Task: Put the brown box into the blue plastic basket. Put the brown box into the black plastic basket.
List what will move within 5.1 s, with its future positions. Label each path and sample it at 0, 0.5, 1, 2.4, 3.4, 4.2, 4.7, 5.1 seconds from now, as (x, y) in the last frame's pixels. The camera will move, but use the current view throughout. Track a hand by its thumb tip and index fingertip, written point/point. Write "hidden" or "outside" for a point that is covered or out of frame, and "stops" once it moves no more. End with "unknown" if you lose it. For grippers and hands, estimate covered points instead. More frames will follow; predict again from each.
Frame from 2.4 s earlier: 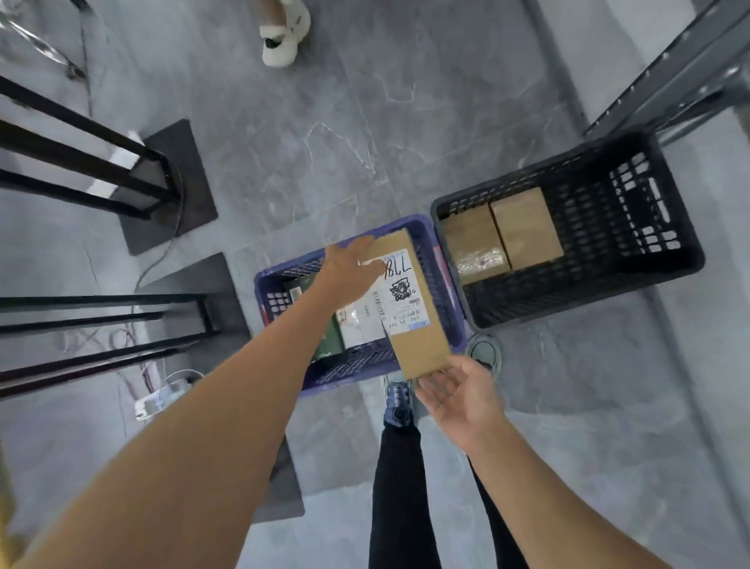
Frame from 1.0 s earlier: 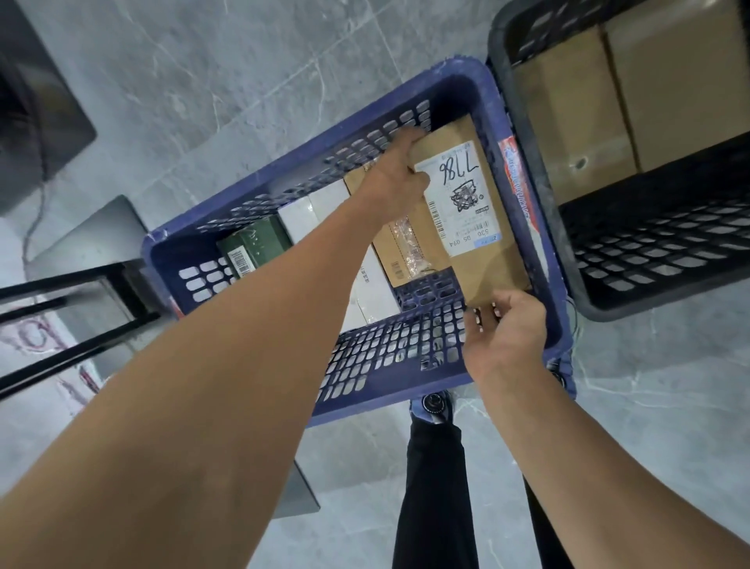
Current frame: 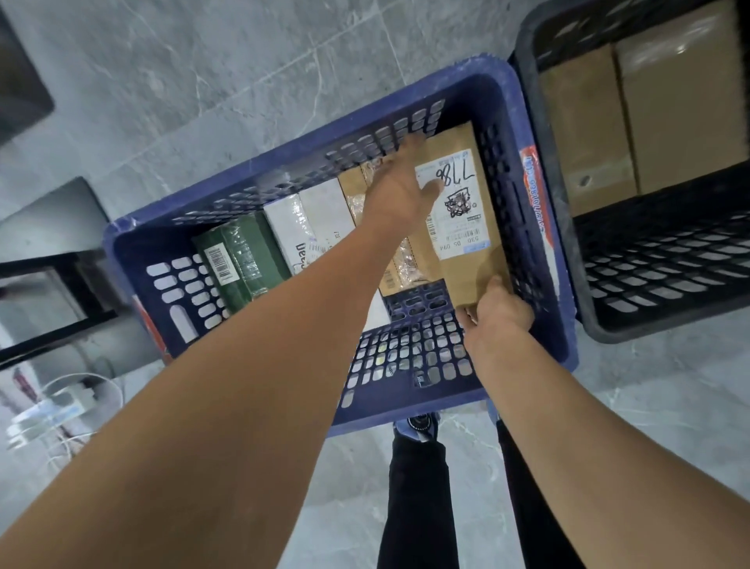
left hand: (435, 179)/(417, 131) (428, 216)/(432, 171) (435, 214)/(427, 167) unknown
right hand: (491, 278)/(486, 287) (475, 288)/(476, 279) (470, 283)/(467, 277) unknown

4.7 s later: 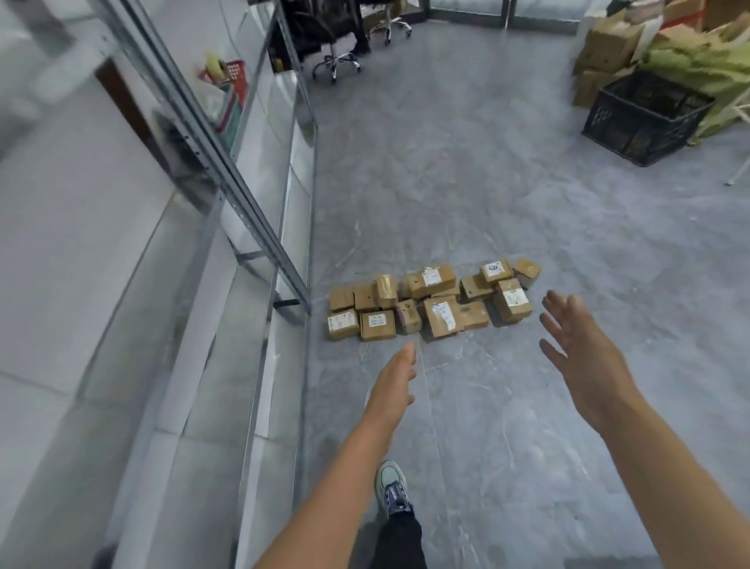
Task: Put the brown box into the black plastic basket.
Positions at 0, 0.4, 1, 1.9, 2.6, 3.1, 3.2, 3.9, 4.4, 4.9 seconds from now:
small brown box with large white label: (342, 324) (342, 324) (342, 324) (342, 324) (339, 320) (349, 270) (357, 254) (446, 170) (520, 207) (637, 448)
left hand: (408, 345)/(413, 348) (331, 320)/(343, 329) (313, 287)/(320, 301) (324, 305)/(324, 315) (320, 309)/(330, 312) (327, 257)/(340, 261) (333, 240)/(347, 246) (420, 141)/(431, 152) (505, 147)/(519, 175) (662, 339)/(665, 393)
right hand: (570, 291)/(546, 284) (430, 255)/(430, 264) (378, 244)/(380, 260) (354, 292)/(360, 303) (350, 300)/(342, 316) (364, 250)/(356, 262) (374, 233)/(363, 243) (481, 163)/(458, 165) (553, 212)/(522, 196) (663, 543)/(648, 480)

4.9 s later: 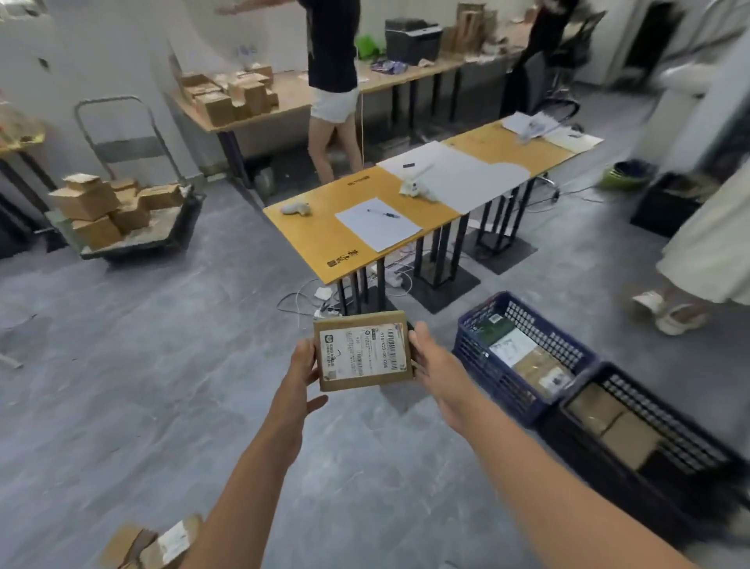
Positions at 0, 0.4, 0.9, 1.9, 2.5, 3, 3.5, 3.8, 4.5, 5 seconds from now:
small brown box with large white label: (363, 351) (496, 316) (585, 322) outside (724, 445) (701, 466) (689, 465) (685, 463) (688, 456) (715, 418)
left hand: (302, 338)/(332, 337) (457, 285)/(481, 295) (555, 281)/(568, 301) (749, 358)/(722, 381) (710, 411)/(701, 429) (693, 444)/(685, 453) (694, 456)/(674, 457) (689, 460)/(672, 460) (688, 447)/(676, 453) (707, 359)/(706, 370)
right hand: (416, 326)/(384, 339) (550, 310)/(516, 316) (640, 338)/(611, 333) outside (749, 462)/outside (708, 480)/(717, 489) (694, 480)/(699, 480) (688, 476)/(692, 477) (691, 465)/(697, 469) outside/(747, 409)

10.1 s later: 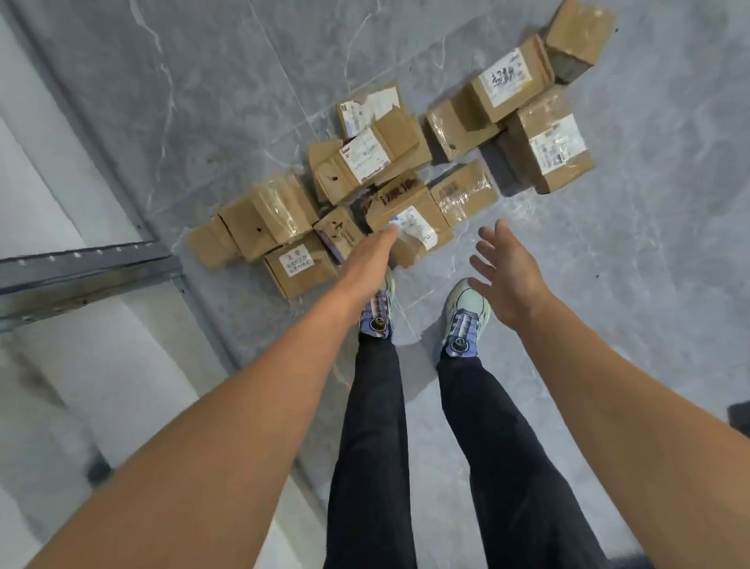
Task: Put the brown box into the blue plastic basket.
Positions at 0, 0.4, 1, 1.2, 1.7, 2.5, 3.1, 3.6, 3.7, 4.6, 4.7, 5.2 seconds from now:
taped brown box with torn white and blue label: (409, 221) (409, 219) (418, 229) (444, 213) outside hidden hidden outside outside outside outside outside
left hand: (397, 224)/(392, 230) (413, 188)/(408, 198) (400, 194)/(388, 192) (422, 178)/(408, 175) unknown
right hand: (498, 221)/(478, 233) (459, 220)/(456, 236) (482, 218)/(458, 224) (531, 205)/(493, 200) unknown

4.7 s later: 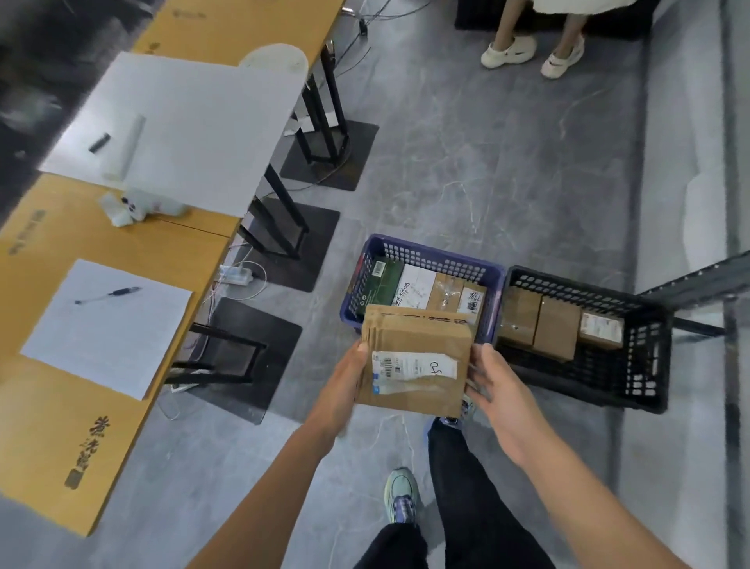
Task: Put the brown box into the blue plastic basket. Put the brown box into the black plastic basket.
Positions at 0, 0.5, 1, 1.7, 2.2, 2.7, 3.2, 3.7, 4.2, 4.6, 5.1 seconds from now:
taped brown box with torn white and blue label: (415, 361) (416, 286) (395, 268) (392, 264) (392, 265) (394, 266) (392, 263) (392, 267) (392, 267) (392, 267) hidden
left hand: (364, 345)/(382, 350) (389, 261)/(387, 273) (391, 275)/(385, 257) (363, 279)/(372, 258) (360, 282)/(370, 258) (361, 281)/(369, 256) (378, 271)/(373, 255) (365, 216)/(375, 228) (296, 198)/(310, 207) (71, 370)/(135, 334) outside
right hand: (482, 350)/(461, 345) (461, 277)/(450, 273) (420, 262)/(413, 264) (401, 268)/(402, 261) (399, 268)/(407, 264) (400, 274)/(412, 271) (407, 267)/(419, 266) (424, 225)/(426, 232) (413, 142)/(397, 151) (255, 210)/(244, 207) outside

